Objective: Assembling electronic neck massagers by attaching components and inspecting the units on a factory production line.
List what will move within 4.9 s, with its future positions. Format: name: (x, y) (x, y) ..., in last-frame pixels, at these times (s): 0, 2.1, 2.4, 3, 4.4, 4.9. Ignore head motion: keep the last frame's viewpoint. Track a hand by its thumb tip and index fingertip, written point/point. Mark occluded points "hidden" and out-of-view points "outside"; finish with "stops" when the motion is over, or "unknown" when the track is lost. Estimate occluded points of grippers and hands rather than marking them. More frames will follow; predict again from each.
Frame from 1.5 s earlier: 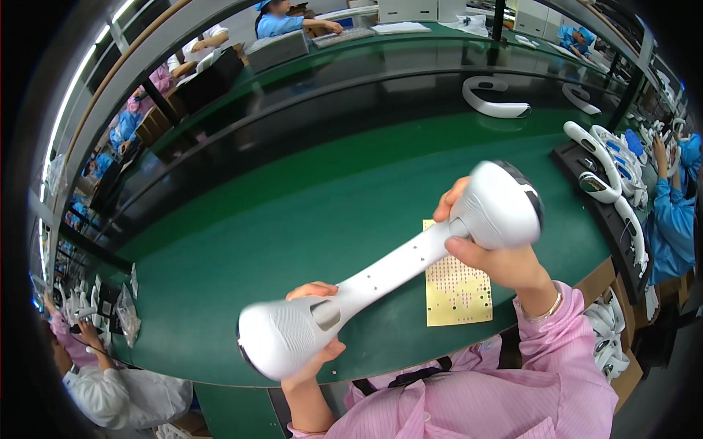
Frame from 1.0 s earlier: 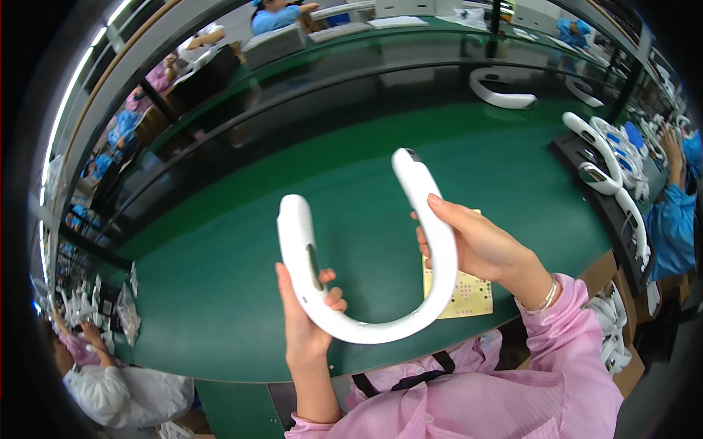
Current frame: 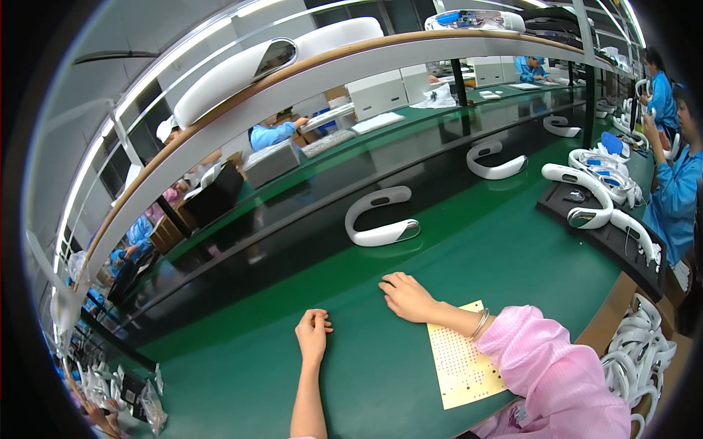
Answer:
left hand: (319, 312)/(326, 313) outside outside outside outside outside

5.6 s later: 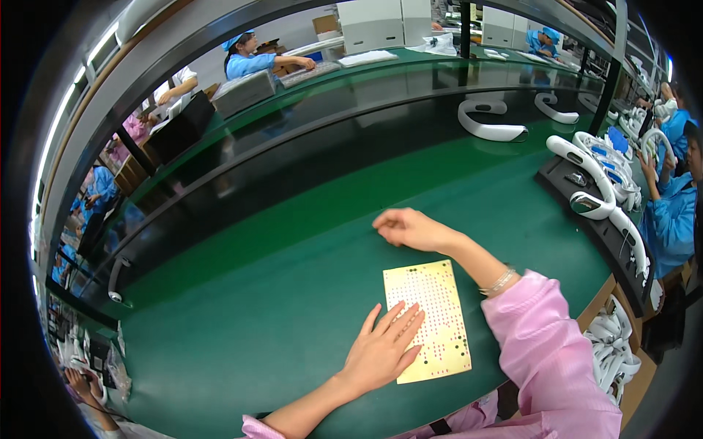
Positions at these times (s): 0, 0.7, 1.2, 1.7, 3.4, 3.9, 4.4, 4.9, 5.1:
yellow sticker sheet: (428, 318) (424, 301) (497, 280) stops
white U-shaped neck massager: (114, 278) (114, 278) (114, 278) (114, 278) (114, 278) (114, 278) (114, 278) (114, 278) (145, 243)
left hand: (418, 348)/(421, 314) (397, 347)/(395, 309) (391, 343)/(386, 304) (303, 242)/(283, 212) unknown
right hand: (384, 234)/(379, 231) (418, 267)/(422, 262) (482, 248)/(477, 237) (353, 217)/(340, 192) (315, 218)/(316, 198) (318, 218)/(319, 202) (316, 219)/(313, 207) (318, 229)/(315, 221) (324, 231)/(320, 221)

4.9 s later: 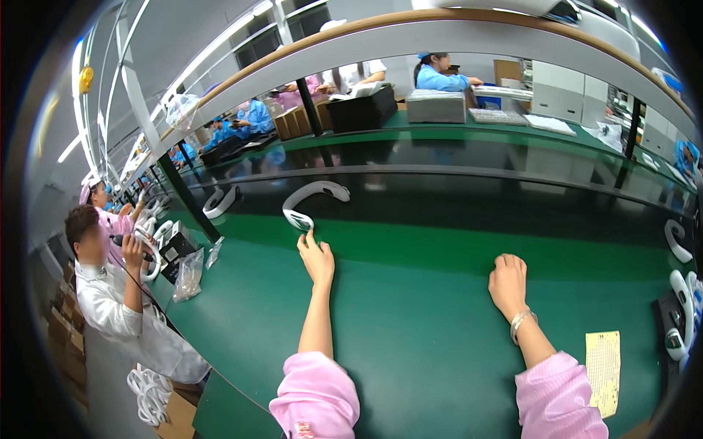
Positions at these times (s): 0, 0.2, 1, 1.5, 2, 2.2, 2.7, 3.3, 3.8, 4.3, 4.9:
white U-shaped neck massager: (303, 193) (309, 190) (532, 260) (601, 366) (552, 385) (545, 380) (543, 383) (556, 390) (551, 395) (547, 395) (568, 438)
left hand: (323, 241)/(310, 229) (324, 230)/(310, 214) (418, 341)/(420, 327) (479, 431)/(516, 408) (458, 418)/(496, 416) (449, 411)/(490, 401) (453, 425)/(491, 402) outside/(513, 414) outside/(514, 419) outside/(511, 426) outside/(516, 437)
right hand: (496, 273)/(497, 264) (500, 276)/(501, 266) (543, 322)/(527, 313) (568, 414)/(559, 371) (548, 422)/(542, 382) (545, 418)/(537, 381) (543, 418)/(534, 381) (544, 420)/(531, 383) (541, 420)/(526, 386) (536, 422)/(523, 388) outside/(567, 397)

